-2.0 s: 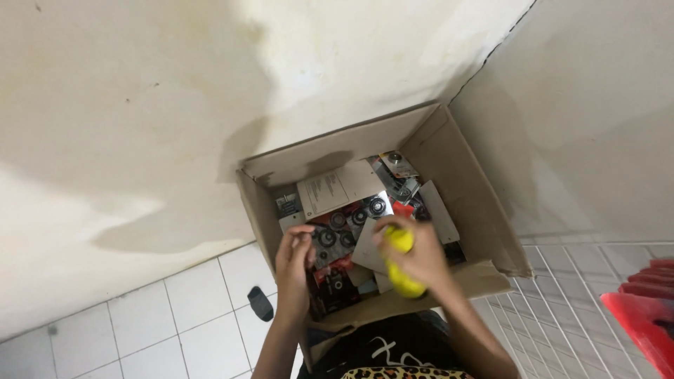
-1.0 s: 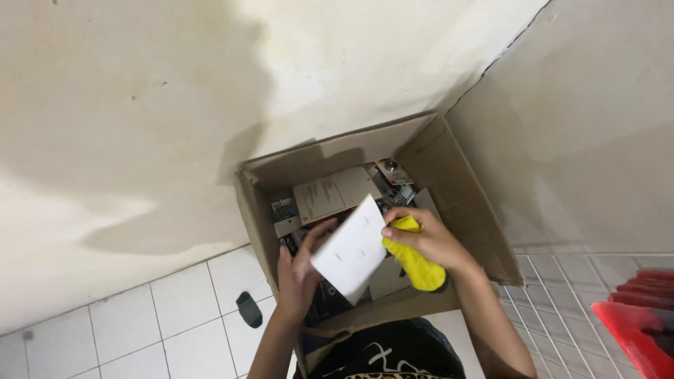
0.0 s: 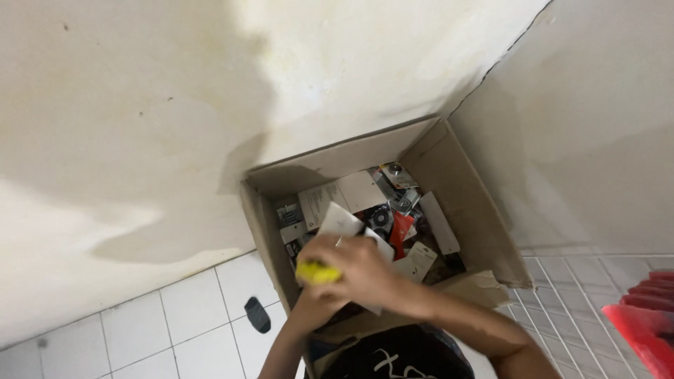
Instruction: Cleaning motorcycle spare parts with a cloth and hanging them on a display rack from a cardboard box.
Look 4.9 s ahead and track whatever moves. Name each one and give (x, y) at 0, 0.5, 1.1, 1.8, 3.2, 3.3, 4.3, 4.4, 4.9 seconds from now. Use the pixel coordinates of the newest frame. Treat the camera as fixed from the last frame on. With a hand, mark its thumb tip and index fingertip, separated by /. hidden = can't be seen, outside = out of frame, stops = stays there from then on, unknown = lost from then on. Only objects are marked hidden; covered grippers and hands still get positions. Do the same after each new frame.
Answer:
yellow and black cloth: (319, 273) (350, 207) (314, 298) (320, 300) (340, 228) (343, 222) (376, 252) (377, 244) (370, 234)
oil seal pack with white card back: (348, 244) (347, 257) (326, 249) (315, 249) (338, 272) (347, 271) (327, 259) (342, 267) (340, 262)
left hand: (354, 295)/(352, 273) (351, 290)/(348, 265) (277, 258)/(307, 246) (272, 246)/(297, 235) (299, 265)/(326, 253) (313, 269)/(330, 250) (321, 257)/(325, 252) (337, 262)/(342, 256) (333, 255)/(337, 252)
right hand: (306, 264)/(310, 239) (335, 223)/(345, 205) (310, 313)/(312, 278) (318, 308)/(320, 285) (324, 232)/(331, 222) (330, 219)/(331, 215) (374, 239)/(371, 229) (376, 230)/(373, 223) (364, 225)/(366, 216)

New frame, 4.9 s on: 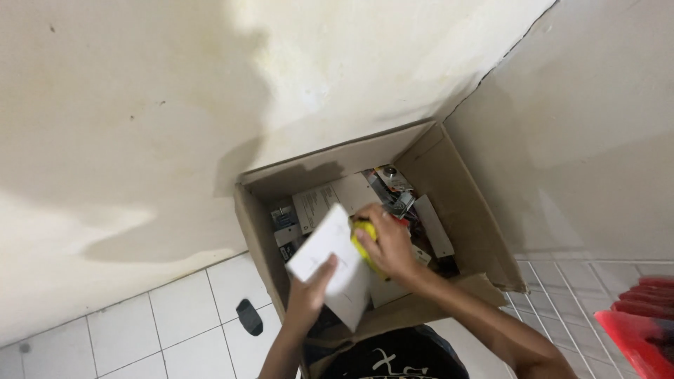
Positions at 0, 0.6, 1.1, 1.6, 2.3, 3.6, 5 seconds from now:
yellow and black cloth: (364, 238) (394, 258) (423, 248) (359, 229) (291, 319) (296, 367) (330, 314)
oil seal pack with white card back: (334, 266) (323, 244) (369, 290) (318, 285) (307, 273) (315, 282) (308, 277)
left hand: (328, 259)/(331, 256) (295, 255)/(306, 248) (320, 266)/(347, 266) (272, 269)/(312, 254) (264, 264)/(299, 251) (271, 265)/(300, 250) (272, 271)/(301, 250)
right hand: (358, 229)/(360, 220) (372, 240)/(368, 229) (396, 257)/(392, 240) (345, 219)/(345, 198) (303, 326)/(276, 304) (303, 369)/(283, 357) (339, 314)/(318, 308)

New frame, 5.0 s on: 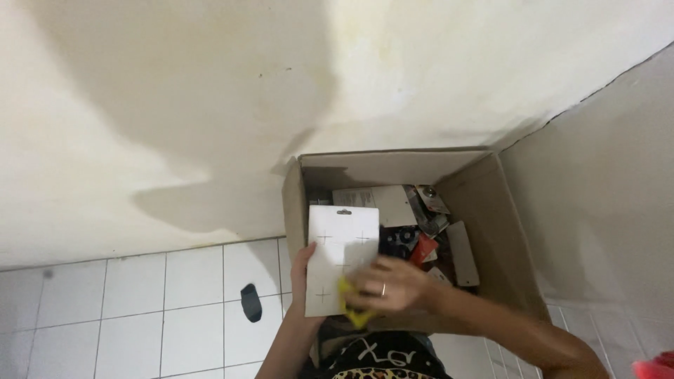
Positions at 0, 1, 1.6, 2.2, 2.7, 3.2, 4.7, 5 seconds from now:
yellow and black cloth: (354, 300) (355, 235) (350, 231) (335, 227) (357, 231) (329, 265) (361, 258) (373, 280)
oil seal pack with white card back: (341, 261) (340, 264) (344, 270) (357, 280) (361, 273) (344, 262) (340, 262) (329, 255)
left hand: (311, 245)/(339, 235) (310, 242)/(337, 235) (314, 242)/(340, 236) (331, 246)/(356, 245) (338, 252)/(356, 256) (310, 240)/(339, 237) (307, 244)/(341, 235) (296, 244)/(330, 231)
right hand: (362, 303)/(346, 290) (348, 259)/(346, 233) (344, 249)/(344, 221) (335, 235)/(333, 211) (354, 240)/(349, 219) (327, 280)/(322, 254) (364, 267)/(355, 242) (367, 303)/(357, 288)

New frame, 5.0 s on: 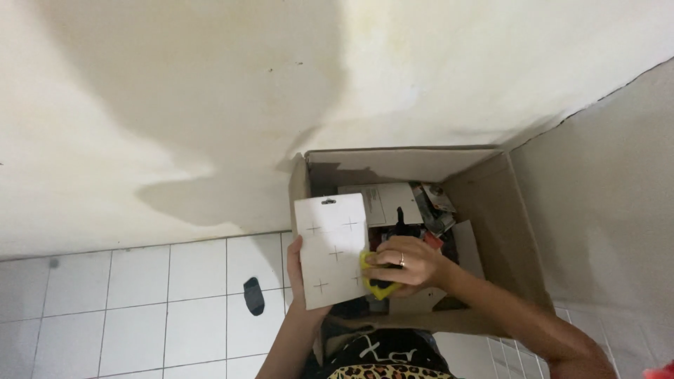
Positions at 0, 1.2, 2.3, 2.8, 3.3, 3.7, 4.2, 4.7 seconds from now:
yellow and black cloth: (378, 277) (347, 218) (343, 200) (359, 297) (335, 285) (349, 216) (342, 251) (342, 257)
oil seal pack with white card back: (334, 251) (347, 257) (352, 258) (339, 250) (340, 254) (350, 272) (353, 273) (352, 277)
left hand: (301, 240)/(336, 227) (311, 238)/(346, 233) (324, 245)/(350, 239) (306, 250)/(334, 232) (304, 241)/(338, 233) (324, 249)/(345, 239) (357, 275)/(330, 226) (360, 289)/(352, 248)
right hand: (371, 299)/(362, 285) (334, 252)/(340, 228) (332, 214)/(338, 195) (357, 301)/(360, 285) (332, 293)/(335, 273) (343, 225)/(349, 204) (336, 250)/(331, 232) (334, 251)/(332, 238)

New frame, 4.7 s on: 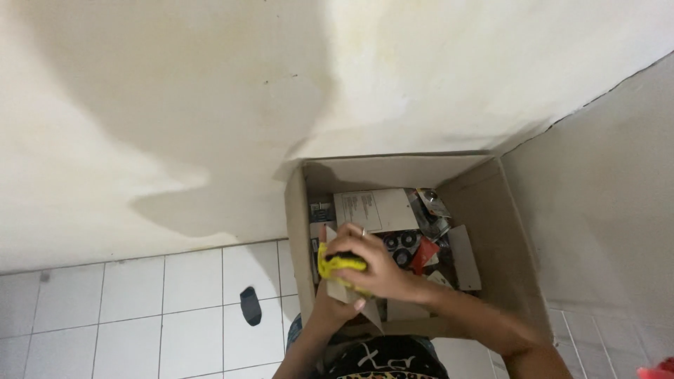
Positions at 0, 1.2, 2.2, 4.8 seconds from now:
yellow and black cloth: (341, 266) (328, 331) (335, 233) hidden
oil seal pack with white card back: (351, 286) (305, 265) (330, 278) hidden
left hand: (359, 299)/(350, 257) (263, 271)/(284, 220) (294, 252)/(327, 231) unknown
right hand: (332, 261)/(331, 248) (328, 334)/(325, 330) (320, 241)/(326, 219) unknown

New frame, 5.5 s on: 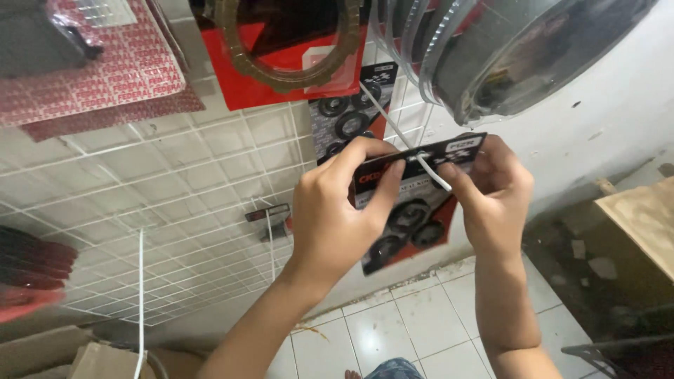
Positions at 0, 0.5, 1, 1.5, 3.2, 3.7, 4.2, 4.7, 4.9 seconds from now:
oil seal pack with white card back: (411, 205) (368, 135) (372, 127) (364, 121) hidden hidden hidden hidden hidden
left hand: (402, 164)/(391, 153) (352, 107)/(331, 119) (355, 120)/(322, 117) (339, 132)/(315, 139) outside outside outside outside outside
right hand: (446, 164)/(457, 147) (396, 99)/(398, 108) (389, 108)/(403, 94) (383, 125)/(401, 112) outside outside outside outside outside

